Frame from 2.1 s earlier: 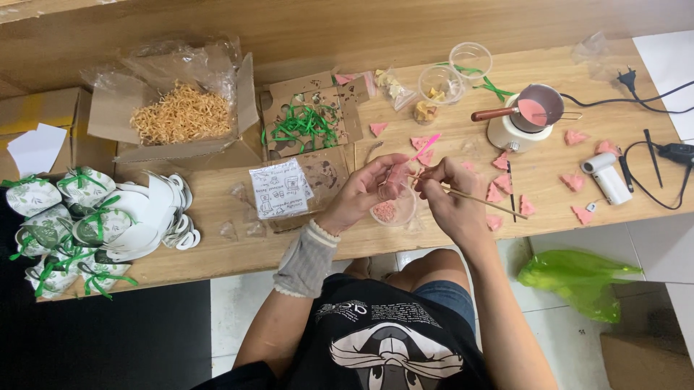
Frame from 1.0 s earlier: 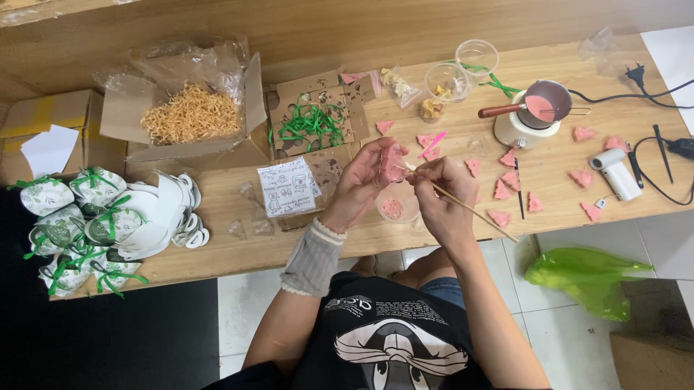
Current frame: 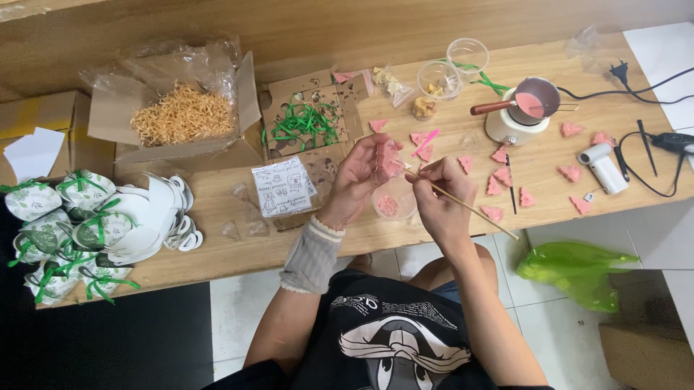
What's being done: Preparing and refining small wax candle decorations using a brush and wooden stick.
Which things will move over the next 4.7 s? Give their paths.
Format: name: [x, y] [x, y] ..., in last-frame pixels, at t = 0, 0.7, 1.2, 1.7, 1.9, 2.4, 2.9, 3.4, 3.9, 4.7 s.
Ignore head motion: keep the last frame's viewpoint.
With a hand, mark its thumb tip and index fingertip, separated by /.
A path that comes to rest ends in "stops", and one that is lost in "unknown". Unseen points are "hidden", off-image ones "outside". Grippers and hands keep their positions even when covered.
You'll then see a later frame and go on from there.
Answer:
thin wooden stick: [461, 203] [453, 206] [456, 207] [450, 214] [445, 212] [452, 206] [448, 214] [440, 217] [435, 218] [446, 211]
pink wax tree: [388, 159] [389, 167] [393, 169] [391, 171] [391, 172] [393, 172] [390, 173] [394, 174] [395, 174] [397, 184]
left hand: [390, 173]/[390, 138] [396, 181]/[389, 155] [399, 185]/[394, 161] [395, 182]/[399, 156] [398, 181]/[401, 159] [396, 184]/[400, 161] [373, 154]/[386, 152] [386, 159]/[398, 152] [387, 160]/[398, 152] [390, 156]/[415, 166]
right hand: [423, 175]/[428, 182] [422, 176]/[430, 183] [424, 183]/[426, 189] [417, 188]/[419, 193] [417, 187]/[419, 194] [417, 188]/[418, 193] [415, 193]/[413, 199] [409, 194]/[413, 198] [405, 194]/[410, 199] [413, 186]/[414, 189]

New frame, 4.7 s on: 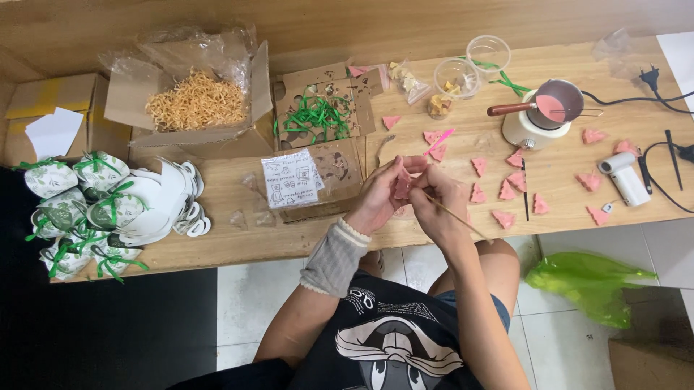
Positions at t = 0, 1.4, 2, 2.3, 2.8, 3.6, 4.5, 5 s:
thin wooden stick: [451, 214] [457, 219] [451, 225] [458, 223] [462, 218] hidden [451, 154] [451, 154]
pink wax tree: [402, 185] [403, 182] [402, 180] [399, 179] [403, 181] [406, 197] [408, 208] [404, 194]
small flat brush with striped handle: [383, 148] [383, 148] [383, 148] [383, 148] [383, 148] [383, 148] [398, 135] [440, 186]
left hand: [396, 156]/[421, 167] [396, 153]/[425, 156] [392, 149]/[414, 169] [391, 147]/[421, 149] [398, 152]/[425, 153] [409, 207]/[417, 195] [404, 213]/[407, 197] [407, 206]/[406, 171]
right hand: [418, 187]/[419, 191] [417, 189]/[414, 190] [412, 195]/[414, 197] [411, 198]/[415, 201] [414, 197]/[418, 203] [455, 168]/[456, 181] [399, 144]/[401, 141] [464, 187]/[462, 194]

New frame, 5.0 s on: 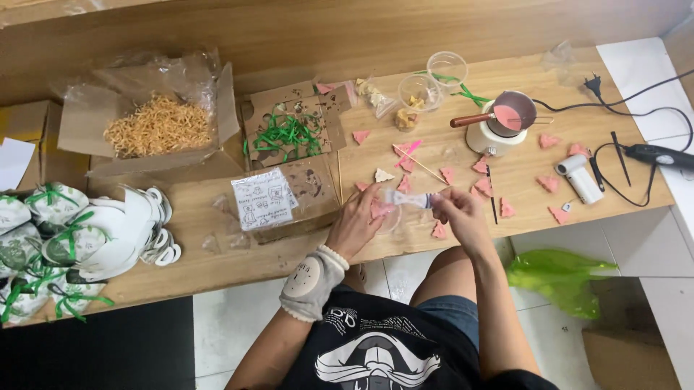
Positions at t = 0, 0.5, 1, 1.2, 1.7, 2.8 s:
small flat brush with striped handle: [412, 199] [403, 202] [406, 204] [402, 209] [435, 178] [429, 158]
left hand: [382, 218]/[379, 184] [382, 215]/[380, 181] [384, 216]/[376, 175] [386, 216]/[374, 175] [366, 197]/[381, 195] [368, 185]/[370, 184]
right hand: [435, 196]/[434, 203] [430, 195]/[429, 202] [433, 202]/[433, 211] [435, 203]/[430, 210] [444, 185]/[445, 184] [381, 205]/[382, 184]

